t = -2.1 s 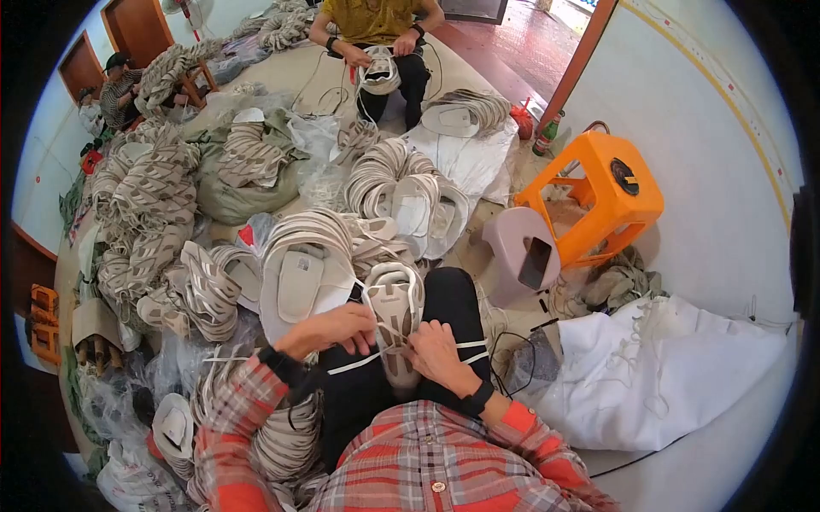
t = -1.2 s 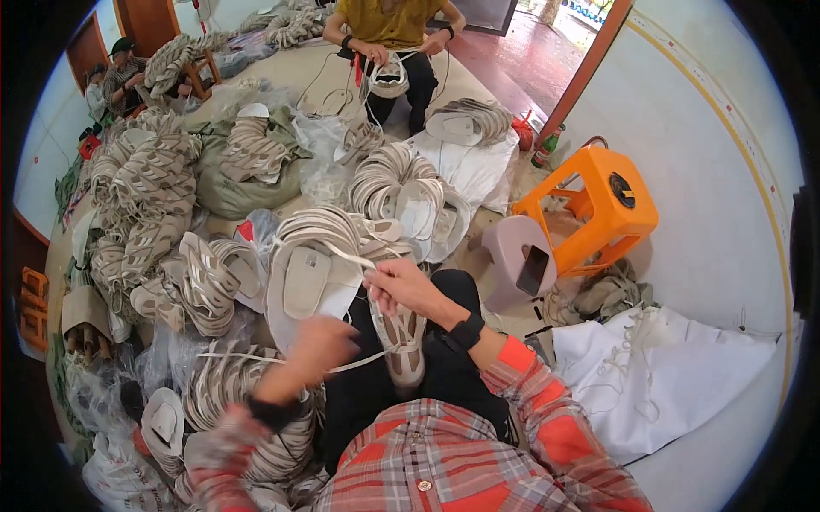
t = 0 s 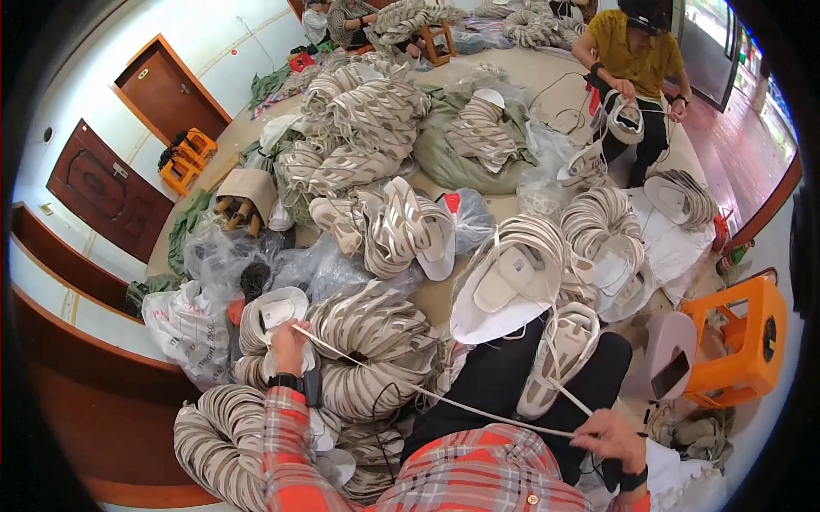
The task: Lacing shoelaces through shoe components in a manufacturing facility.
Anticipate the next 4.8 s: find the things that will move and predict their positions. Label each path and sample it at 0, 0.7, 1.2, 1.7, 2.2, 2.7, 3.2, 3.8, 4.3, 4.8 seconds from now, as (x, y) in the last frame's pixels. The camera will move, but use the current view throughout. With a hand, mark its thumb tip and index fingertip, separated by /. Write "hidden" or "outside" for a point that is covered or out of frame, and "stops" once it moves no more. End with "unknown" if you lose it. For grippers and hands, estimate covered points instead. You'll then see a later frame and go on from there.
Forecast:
cream flat shoelace: (442, 398) (529, 410) (528, 413) (542, 402) (556, 375) (617, 403) (563, 385) (548, 381) (552, 376) (543, 367)
left hand: (296, 321)/(300, 324) (527, 378)/(520, 377) (526, 378)/(519, 376) (531, 378)/(524, 378) (537, 385)/(525, 388) (523, 375)/(526, 373) (543, 364)/(548, 361) (539, 375)/(543, 366) (554, 371)/(554, 372) (534, 326)/(536, 317)
right hand: (576, 442)/(578, 440) (545, 377)/(544, 368) (544, 381)/(534, 372) (540, 374)/(539, 374) (589, 331)/(586, 325) unknown

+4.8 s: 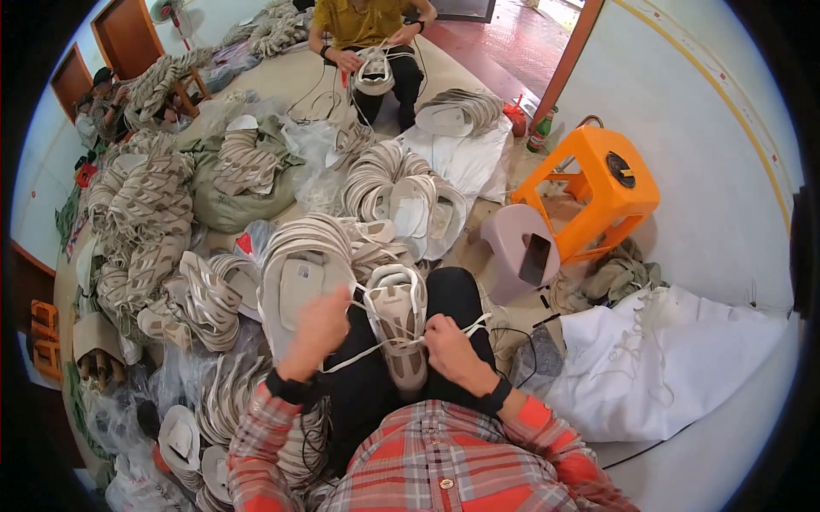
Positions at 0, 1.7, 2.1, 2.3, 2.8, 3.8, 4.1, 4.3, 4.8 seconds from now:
cream flat shoelace: (391, 342) (242, 372) (352, 356) (376, 385) (377, 341) (365, 333) (350, 349) (352, 353) (491, 332)
right hand: (426, 344)/(428, 339) (345, 371)/(344, 368) (359, 402)/(366, 397) (391, 394)/(397, 388) (390, 334)/(386, 333) (425, 279)/(425, 272) (403, 283)/(397, 279) (455, 270)/(450, 264) (755, 264)/(758, 256)

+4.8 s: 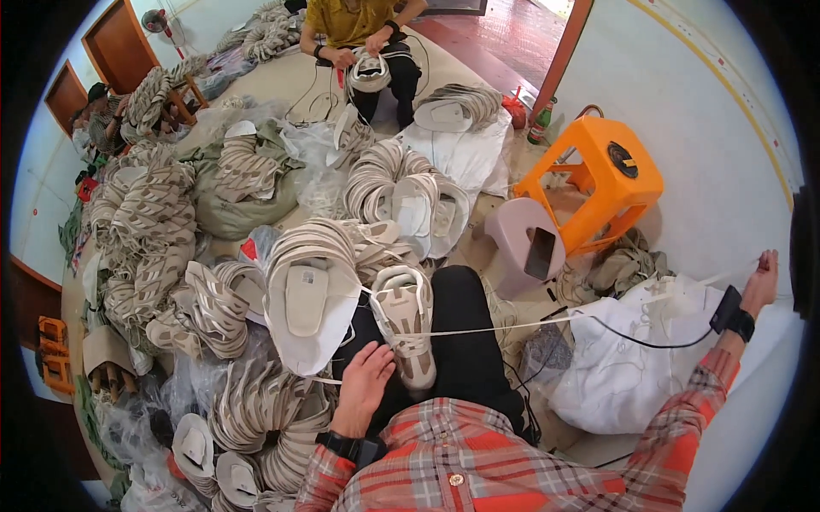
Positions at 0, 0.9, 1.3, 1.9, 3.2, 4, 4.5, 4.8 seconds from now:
beige sneaker upper: (405, 326) (402, 319) (398, 317) (396, 326) (365, 412) (396, 331) stops
cream flat shoelace: (493, 328) (416, 331) (414, 325) (388, 333) (398, 392) (404, 339) stops
left hand: (374, 352)/(376, 344) (408, 340)/(411, 329) (407, 330)/(409, 324) (351, 336)/(356, 343) (306, 271)/(313, 254) (387, 304)/(400, 285) (389, 302)/(401, 284) (386, 300)/(394, 284)
right hand: (754, 250)/(757, 242) (428, 337)/(427, 329) (428, 334)/(422, 322) (421, 347)/(425, 340) (589, 46)/(483, 59) (421, 326)/(418, 320) (412, 328)/(405, 319) (399, 328)/(391, 318)

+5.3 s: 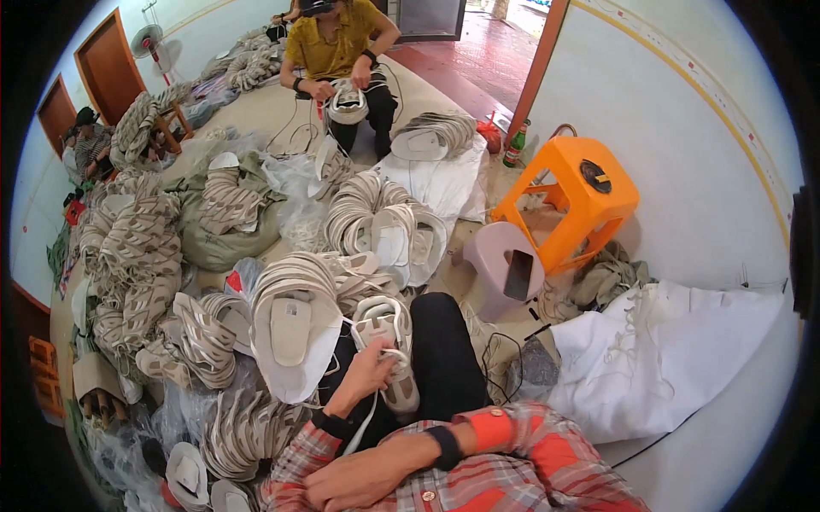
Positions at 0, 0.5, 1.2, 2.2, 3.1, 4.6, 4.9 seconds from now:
cream flat shoelace: (375, 399) (367, 369) (334, 372) (366, 423) (377, 372) (440, 331) (484, 328)
left hand: (396, 363)/(392, 349) (356, 382)/(358, 378) (208, 409)/(207, 406) (218, 373)/(213, 362) (367, 356)/(364, 357) (365, 360)/(359, 338) (412, 362)/(420, 345)
right hand: (336, 510)/(313, 505) (393, 364)/(389, 357) (390, 341)/(390, 340) (365, 490)/(359, 482) (380, 345)/(375, 349) (628, 256)/(630, 246) (659, 270)/(659, 258)

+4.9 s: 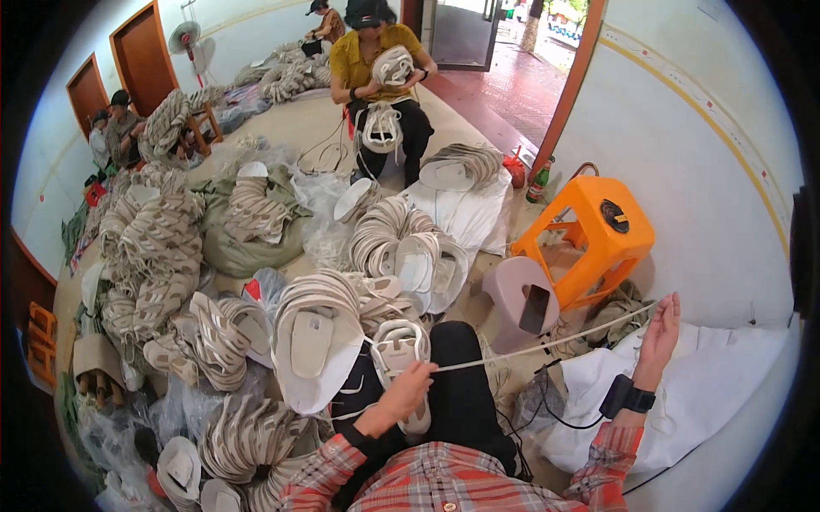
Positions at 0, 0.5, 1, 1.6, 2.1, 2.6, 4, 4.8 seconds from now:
cream flat shoelace: (500, 356) (422, 390) (415, 388) (405, 379) (402, 373) (384, 365) (391, 387) (398, 370)
left hand: (426, 384)/(436, 368) (415, 379)/(415, 371) (411, 369)/(415, 360) (383, 338)/(379, 342) (361, 357)/(367, 363) (185, 348)/(187, 343) (376, 365)/(372, 364) (368, 377)/(371, 380)
right hand: (669, 306)/(669, 294) (434, 370)/(435, 366) (423, 369)/(423, 360) (422, 393)/(429, 390) (438, 381)/(447, 372) (428, 382)/(423, 374) (396, 360)/(391, 355) (415, 329)/(415, 327)

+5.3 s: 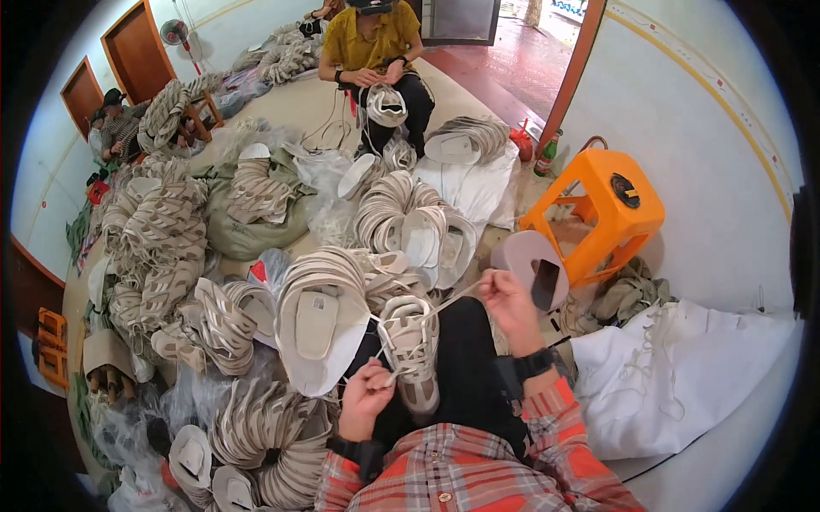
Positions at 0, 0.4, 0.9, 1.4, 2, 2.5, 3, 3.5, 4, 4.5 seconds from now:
cream flat shoelace: (410, 343) (412, 338) (404, 348) (376, 366) (295, 430) (346, 478) (402, 359) stops
left hand: (365, 359)/(362, 359) (366, 353)/(369, 348) (379, 368)/(380, 366) (357, 372)/(357, 369) (185, 484)/(186, 485) (154, 431)/(157, 427) (392, 373)/(388, 376) (399, 371)/(394, 376) stops
right hand: (495, 275)/(491, 275) (499, 267)/(496, 268) (499, 315)/(498, 308) (398, 369)/(397, 372) (413, 351)/(419, 357) (382, 474)/(383, 469) (411, 386)/(410, 367) (412, 387)/(403, 367) (413, 375)/(398, 369) (410, 369)/(405, 371)

